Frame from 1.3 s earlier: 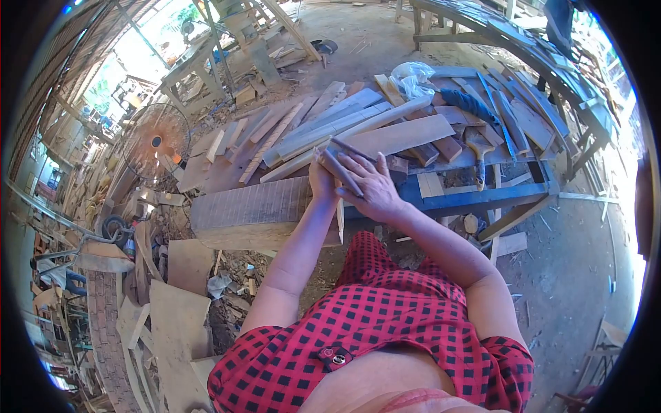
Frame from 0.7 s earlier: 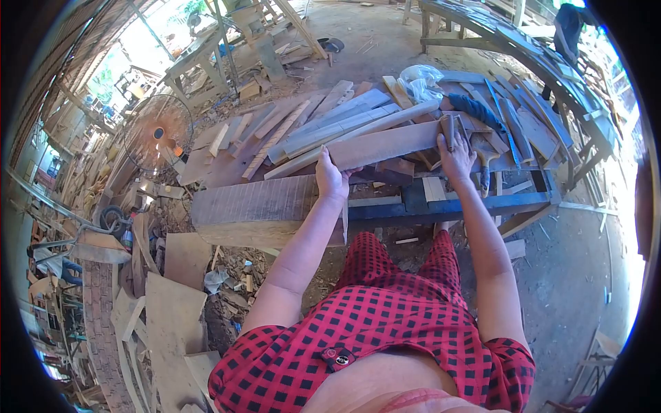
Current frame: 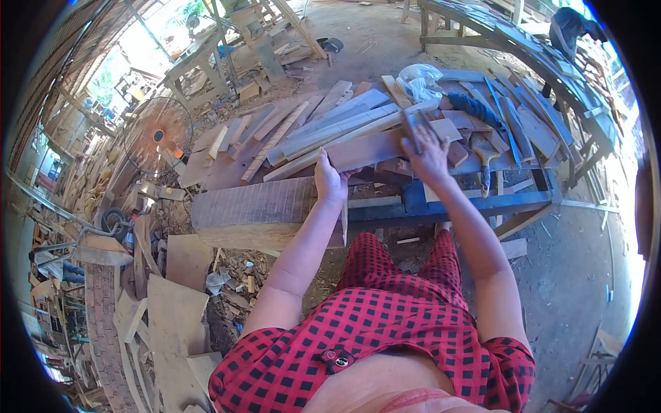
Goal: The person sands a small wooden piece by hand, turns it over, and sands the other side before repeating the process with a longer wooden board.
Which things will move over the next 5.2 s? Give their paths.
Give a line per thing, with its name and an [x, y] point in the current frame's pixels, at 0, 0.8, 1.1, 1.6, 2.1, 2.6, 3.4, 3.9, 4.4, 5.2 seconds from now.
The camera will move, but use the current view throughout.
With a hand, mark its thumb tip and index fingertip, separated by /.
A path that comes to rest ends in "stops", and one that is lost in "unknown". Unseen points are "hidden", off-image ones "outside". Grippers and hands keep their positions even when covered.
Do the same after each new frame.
dark sanding block: [416, 128] [349, 148] [444, 119] [355, 161] [451, 133] [349, 170] [386, 137] [409, 126] [408, 136] [448, 135]
right hand: [402, 143]/[411, 125] [343, 168]/[341, 142] [430, 126]/[442, 117] [351, 183]/[352, 152] [439, 141]/[448, 129] [348, 194]/[346, 162] [377, 151]/[380, 124] [397, 141]/[404, 123] [394, 151]/[400, 125] [431, 144]/[444, 135]

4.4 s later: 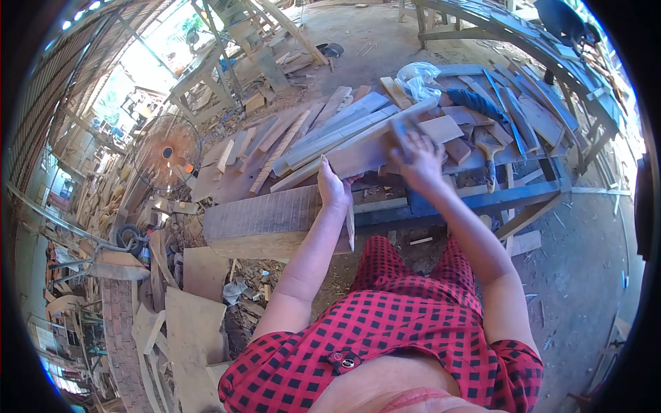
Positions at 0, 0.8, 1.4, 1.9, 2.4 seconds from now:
dark sanding block: [406, 137] [448, 133] [413, 146] [410, 144] [430, 130]
right hand: [394, 154]/[398, 127] [432, 143]/[444, 132] [404, 167]/[411, 145] [399, 161]/[407, 134] [420, 144]/[428, 126]

